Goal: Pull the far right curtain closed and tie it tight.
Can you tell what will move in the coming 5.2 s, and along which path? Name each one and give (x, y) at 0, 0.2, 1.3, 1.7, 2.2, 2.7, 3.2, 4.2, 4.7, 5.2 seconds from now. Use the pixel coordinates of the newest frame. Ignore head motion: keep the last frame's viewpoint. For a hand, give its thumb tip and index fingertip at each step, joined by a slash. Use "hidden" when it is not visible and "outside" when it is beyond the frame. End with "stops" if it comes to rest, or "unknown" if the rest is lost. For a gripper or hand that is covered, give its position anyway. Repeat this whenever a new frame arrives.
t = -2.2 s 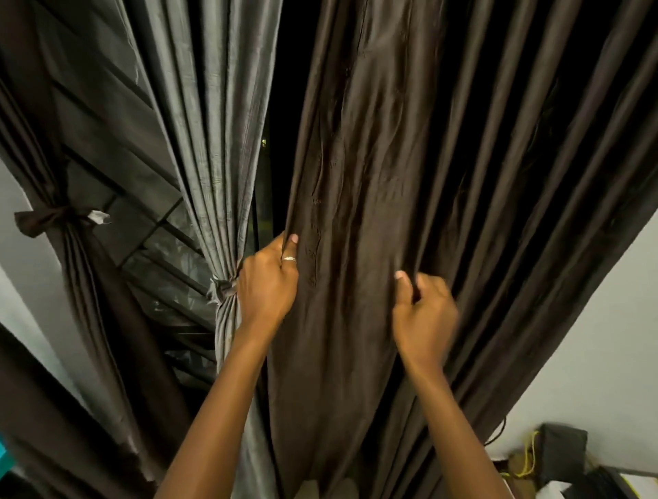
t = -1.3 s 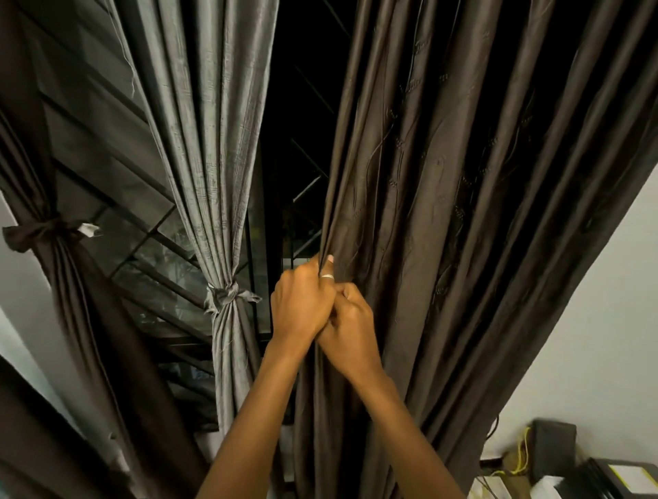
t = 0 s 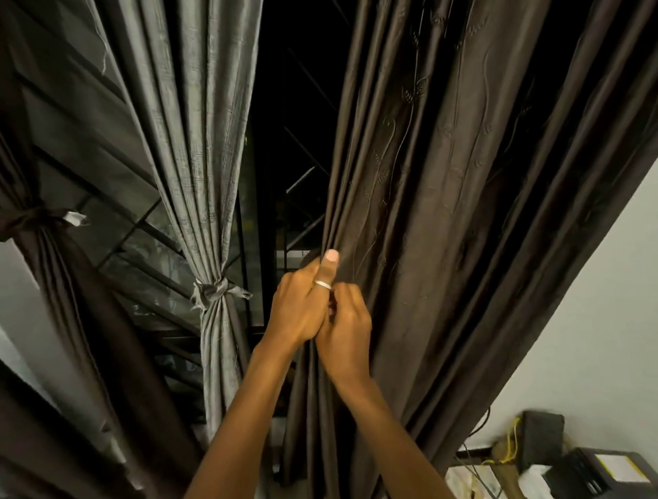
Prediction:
dark brown curtain: (375, 247) (372, 247) (374, 256) (371, 247) (378, 248) (381, 246) (382, 248) (382, 244) (375, 238) (356, 243)
left hand: (337, 254)/(339, 289) (335, 258)/(330, 286) (343, 260)/(345, 281) (343, 257)/(358, 281) (366, 267)/(360, 302) (353, 279)/(359, 271) (357, 249)/(327, 221) (344, 225)/(349, 219) (354, 247)/(360, 234) (331, 247)/(322, 238)
right hand: (323, 296)/(320, 296) (315, 302)/(316, 295) (376, 289)/(378, 288) (332, 294)/(337, 278) (339, 295)/(350, 290) (375, 294)/(378, 307) (377, 298)/(387, 316) (369, 301)/(374, 314) (349, 310)/(343, 291) (426, 192)/(415, 197)

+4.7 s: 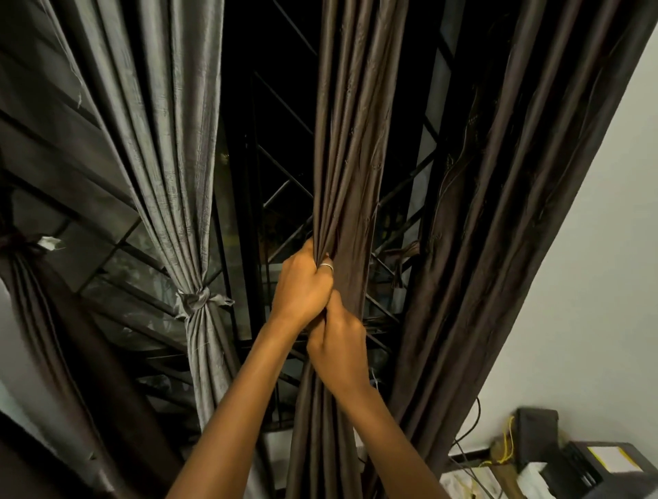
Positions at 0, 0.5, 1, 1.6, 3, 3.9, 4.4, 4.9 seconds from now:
dark brown curtain: (343, 245) (323, 251) (315, 245) (324, 238) (284, 237) (289, 232) (297, 233) (297, 229)
dark brown fabric tieback: hidden hidden hidden hidden (279, 267) (286, 258) (292, 258) (296, 252)
left hand: (323, 254)/(329, 242) (299, 256)/(293, 248) (291, 255)/(278, 247) (305, 249)/(298, 238) (268, 249)/(275, 270) (309, 254)/(280, 258) (309, 256)/(288, 269) (285, 240)/(291, 265)
right hand: (322, 316)/(315, 298) (390, 199)/(381, 204) (334, 214)/(317, 237) (364, 250)/(365, 242) (266, 282)/(281, 249) (285, 282)/(289, 246) (299, 293)/(303, 243) (262, 302)/(284, 274)

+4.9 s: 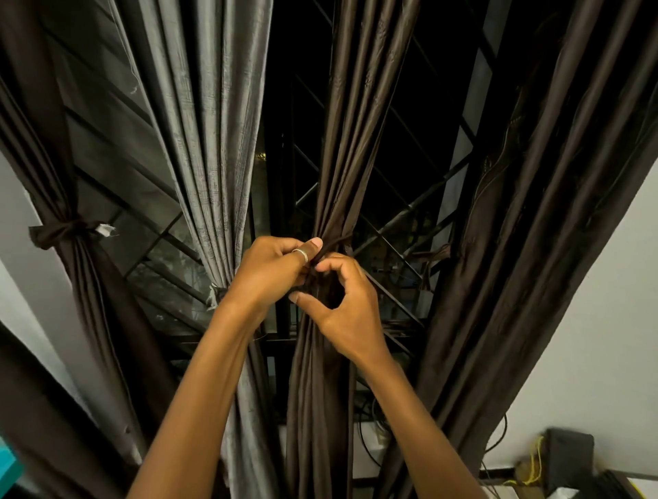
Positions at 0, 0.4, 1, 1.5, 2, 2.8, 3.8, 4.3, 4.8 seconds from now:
dark brown curtain: (333, 226) (332, 223) (341, 223) (328, 217) (334, 197) (355, 224) stops
dark brown fabric tieback: (329, 249) (348, 264) (342, 247) (329, 239) (325, 240) (342, 249) (347, 251) (353, 247) (355, 242)
left hand: (320, 237)/(324, 261) (342, 239)/(330, 257) (333, 238)/(325, 251) (319, 242)/(315, 251) (324, 250)/(313, 255) (334, 237)/(329, 246) (336, 240)/(335, 251) (320, 239)/(316, 250) (331, 241)/(326, 242)
right hand: (295, 295)/(317, 269) (309, 289)/(308, 270) (337, 283)/(329, 273) (338, 234)/(337, 229) (331, 229)/(336, 222) (340, 257)/(354, 250) (364, 255)/(370, 258) (388, 249)/(395, 253) (370, 252)/(379, 244)

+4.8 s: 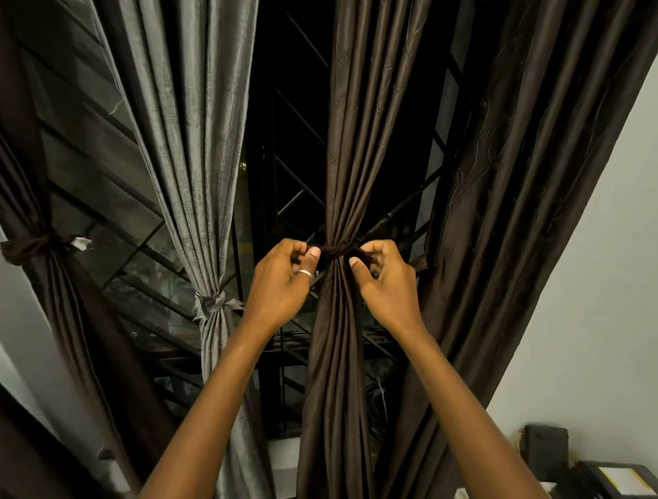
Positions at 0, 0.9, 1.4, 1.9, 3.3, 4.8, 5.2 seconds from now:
dark brown curtain: (339, 231) (347, 261) (368, 223) stops
dark brown curtain: (493, 262) (493, 262) (493, 262) (468, 255) (442, 253) (477, 260) (459, 259)
dark brown fabric tieback: (337, 250) (345, 236) stops
left hand: (314, 250)/(309, 250) (347, 281)/(330, 261) (409, 269)/(392, 264) (451, 259)/(433, 257) (387, 234)/(389, 263) (441, 255)/(443, 281) (426, 255)/(419, 271)
right hand: (351, 259)/(360, 251) (356, 280)/(368, 258) (492, 208)/(502, 195) (456, 286)/(456, 283) (495, 212)/(520, 202) (446, 300)/(437, 286) (528, 243)/(560, 234)

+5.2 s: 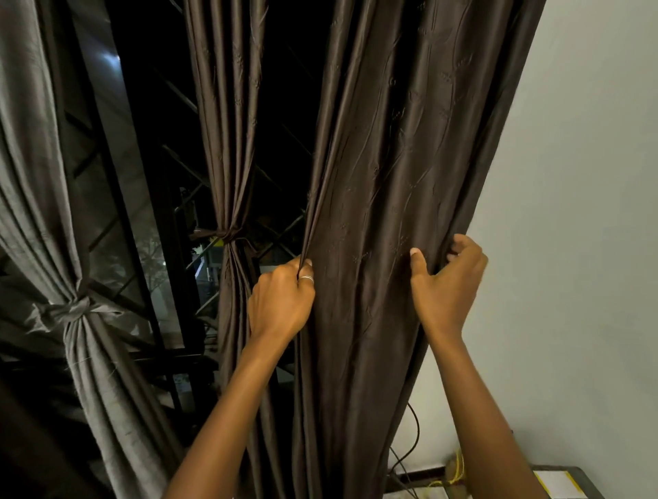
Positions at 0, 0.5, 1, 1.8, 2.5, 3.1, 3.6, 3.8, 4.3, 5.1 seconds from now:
dark brown curtain: (365, 262) (372, 255) (386, 261) (377, 253) (375, 259) (361, 259) (379, 261) (375, 260) (380, 262) (364, 262)
left hand: (304, 260)/(301, 278) (317, 265)/(320, 276) (327, 261)/(332, 293) (311, 266)/(303, 302) (315, 267)/(305, 301) (306, 260)/(307, 284) (330, 266)/(337, 284) (335, 266)/(343, 293) (342, 267)/(339, 298) (327, 269)/(314, 300)
right hand: (416, 248)/(451, 238) (354, 280)/(357, 272) (322, 297)/(318, 290) (384, 269)/(389, 258) (388, 252)/(429, 243) (391, 280)/(392, 273) (341, 296)/(348, 266) (336, 297)/(341, 266) (339, 311)/(326, 294) (400, 270)/(424, 251)

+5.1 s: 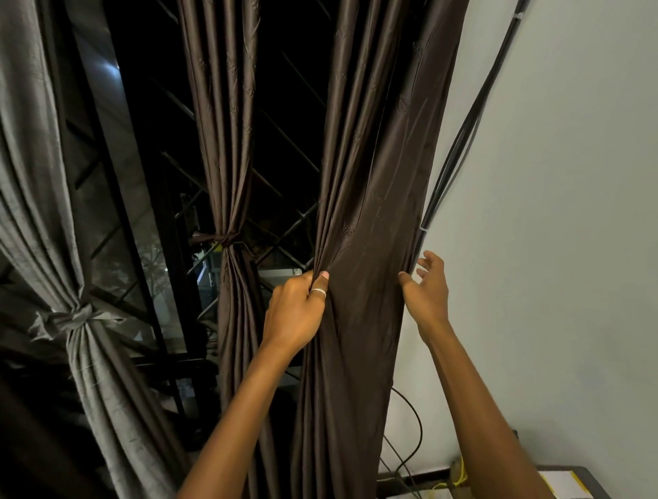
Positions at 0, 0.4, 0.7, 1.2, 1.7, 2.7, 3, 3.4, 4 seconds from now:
left hand: (324, 273)/(311, 303) (321, 271)/(318, 299) (333, 277)/(339, 290) (317, 277)/(315, 275) (319, 275)/(315, 273) (335, 281)/(343, 269) (340, 281)/(356, 291) (340, 259)/(361, 290) (312, 280)/(303, 260)
right hand: (397, 273)/(420, 253) (401, 290)/(407, 278) (347, 293)/(351, 275) (383, 293)/(384, 288) (379, 259)/(388, 222) (348, 293)/(352, 270) (344, 292)/(347, 270) (317, 307)/(332, 283) (358, 302)/(360, 288)

